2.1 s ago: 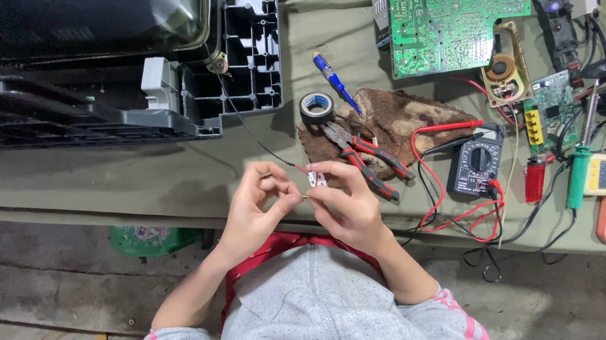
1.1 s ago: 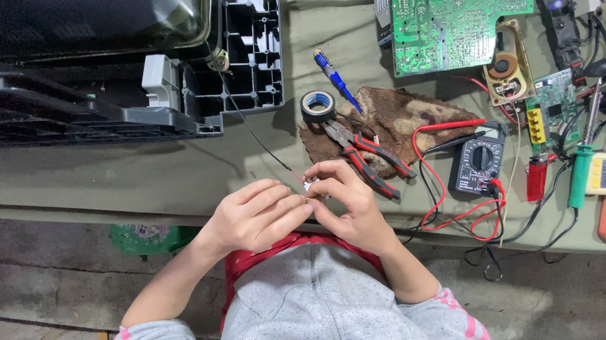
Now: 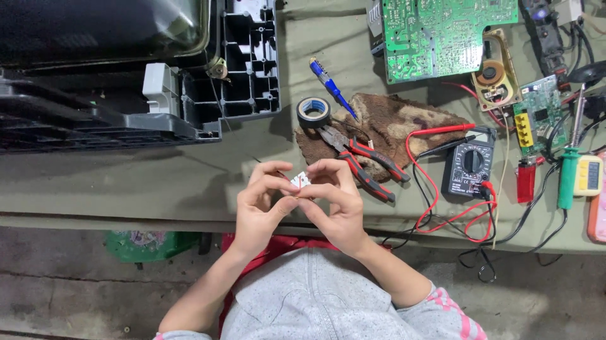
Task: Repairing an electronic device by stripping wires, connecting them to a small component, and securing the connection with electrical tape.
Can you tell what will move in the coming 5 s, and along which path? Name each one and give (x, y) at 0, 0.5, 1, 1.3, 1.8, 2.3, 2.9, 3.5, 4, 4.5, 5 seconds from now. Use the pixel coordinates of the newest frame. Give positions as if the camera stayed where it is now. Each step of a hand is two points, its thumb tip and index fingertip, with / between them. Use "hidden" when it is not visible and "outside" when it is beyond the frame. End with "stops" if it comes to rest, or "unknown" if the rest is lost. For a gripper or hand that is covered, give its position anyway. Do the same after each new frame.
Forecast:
black electrical tape roll: (313, 112) (313, 112) (311, 112) (337, 106) (334, 213) (318, 243) (333, 255) (343, 265) (332, 260) (332, 256) (328, 258)
left hand: (300, 197)/(299, 186) (294, 191)/(293, 191) (290, 189)/(283, 183) (263, 183)/(261, 179) (328, 236)/(327, 230) (311, 243)/(298, 221) (324, 274)/(324, 256) (331, 287)/(329, 293) (331, 313)/(319, 227) (320, 270)/(314, 229) (325, 273)/(312, 259)
right hand: (299, 196)/(297, 193) (311, 180)/(322, 170) (316, 123)/(314, 109) (322, 125)/(331, 120) (356, 195)/(342, 205) (334, 252)/(325, 235) (339, 271)/(338, 260) (361, 297)/(340, 274) (337, 268)/(335, 271) (328, 279)/(326, 269) (326, 282)/(320, 265)

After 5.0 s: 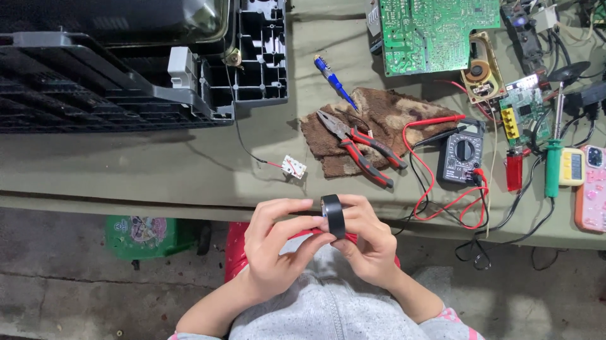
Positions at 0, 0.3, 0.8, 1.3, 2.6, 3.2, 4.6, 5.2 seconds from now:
black electrical tape roll: (332, 217) (332, 224) (338, 216) (340, 231) (334, 221) (334, 223) (335, 221) (338, 220)
left hand: (329, 236)/(318, 218) (328, 239)/(324, 211) (327, 236)/(333, 222) (330, 248)/(332, 230) (322, 236)/(332, 239) (319, 242)/(337, 238) (327, 233)/(336, 240) (329, 231)/(336, 241)
right hand: (330, 244)/(325, 229) (332, 247)/(326, 238) (331, 239)/(332, 228) (358, 230)/(345, 238) (352, 209)/(331, 217) (343, 213)/(335, 221) (355, 209)/(332, 221) (358, 205)/(335, 220)

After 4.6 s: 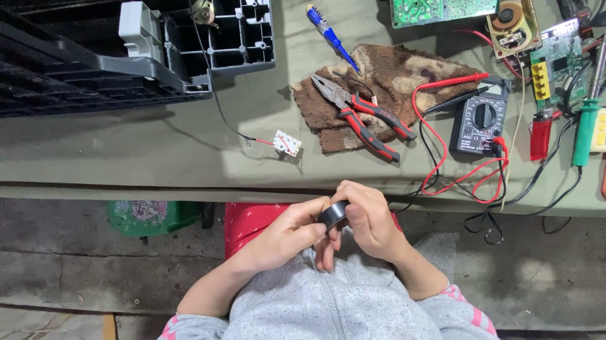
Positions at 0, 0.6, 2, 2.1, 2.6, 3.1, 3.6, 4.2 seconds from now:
left hand: (324, 227)/(334, 234) (326, 226)/(335, 236) (328, 233)/(336, 234) (327, 230)/(334, 234) (316, 215)/(331, 235) (328, 231)/(335, 233) stops

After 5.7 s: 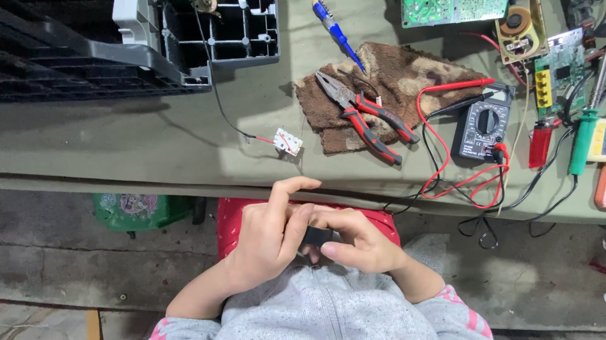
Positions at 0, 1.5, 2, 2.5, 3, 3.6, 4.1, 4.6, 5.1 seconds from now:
black electrical tape roll: (319, 236) (336, 207) (342, 200) (341, 200) (337, 204) (330, 209) (353, 234) (333, 205) (331, 204)
left hand: (304, 207)/(311, 181) (304, 206)/(302, 187) (323, 216)/(310, 201) (317, 209)/(308, 201) (319, 229)/(314, 219) (321, 221)/(312, 215) (331, 258)/(336, 231) (334, 234)/(330, 217) (334, 226)/(333, 217)
right hand: (326, 248)/(317, 250) (346, 224)/(327, 219) (333, 226)/(331, 207) (323, 225)/(329, 210) (337, 229)/(322, 212) (326, 237)/(323, 220) (367, 224)/(361, 223) (348, 222)/(361, 205) (351, 221)/(360, 213)

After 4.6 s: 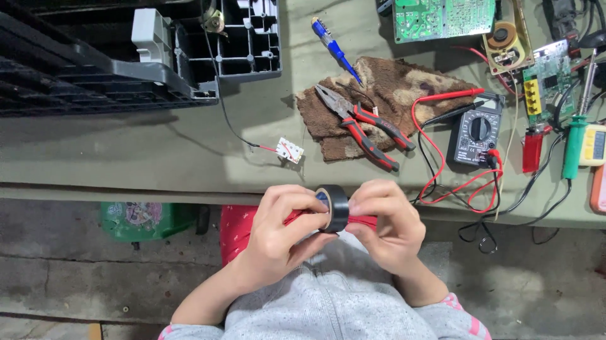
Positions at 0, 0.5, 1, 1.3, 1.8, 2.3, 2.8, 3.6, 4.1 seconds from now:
black electrical tape roll: (331, 209) (330, 208) (310, 200) (325, 208) (331, 210) (320, 202) (328, 207) (326, 206) (332, 208)
left hand: (333, 237)/(329, 220) (333, 229)/(332, 220) (321, 219)/(317, 215) (329, 231)/(326, 223) (332, 225)/(333, 223) (329, 225)/(326, 216) (332, 226)/(331, 220) (334, 230)/(328, 221) (333, 224)/(332, 220)
right hand: (346, 225)/(358, 209) (349, 224)/(357, 217) (345, 223)/(349, 228) (343, 232)/(356, 220) (357, 212)/(361, 215) (345, 224)/(359, 217) (351, 210)/(357, 213) (346, 222)/(359, 214) (356, 210)/(360, 214)

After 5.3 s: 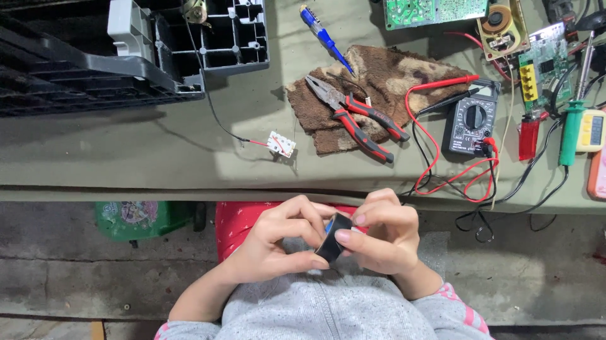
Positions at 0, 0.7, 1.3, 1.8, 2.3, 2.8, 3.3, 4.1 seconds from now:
black electrical tape roll: (333, 237) (327, 224) (321, 222) (320, 222) (322, 220) (320, 220) (319, 212) (324, 202)
left hand: (324, 266)/(318, 255) (329, 257)/(320, 246) (323, 246)/(321, 237) (321, 242)/(317, 235) (322, 245)/(320, 235) (326, 248)/(319, 237) (321, 230)/(318, 225) (318, 229)/(319, 212)
right hand: (335, 242)/(342, 237) (341, 236)/(351, 228) (343, 236)/(350, 230) (341, 233)/(350, 229) (335, 238)/(347, 234) (336, 242)/(349, 232) (349, 215)/(345, 221) (335, 218)/(338, 224)

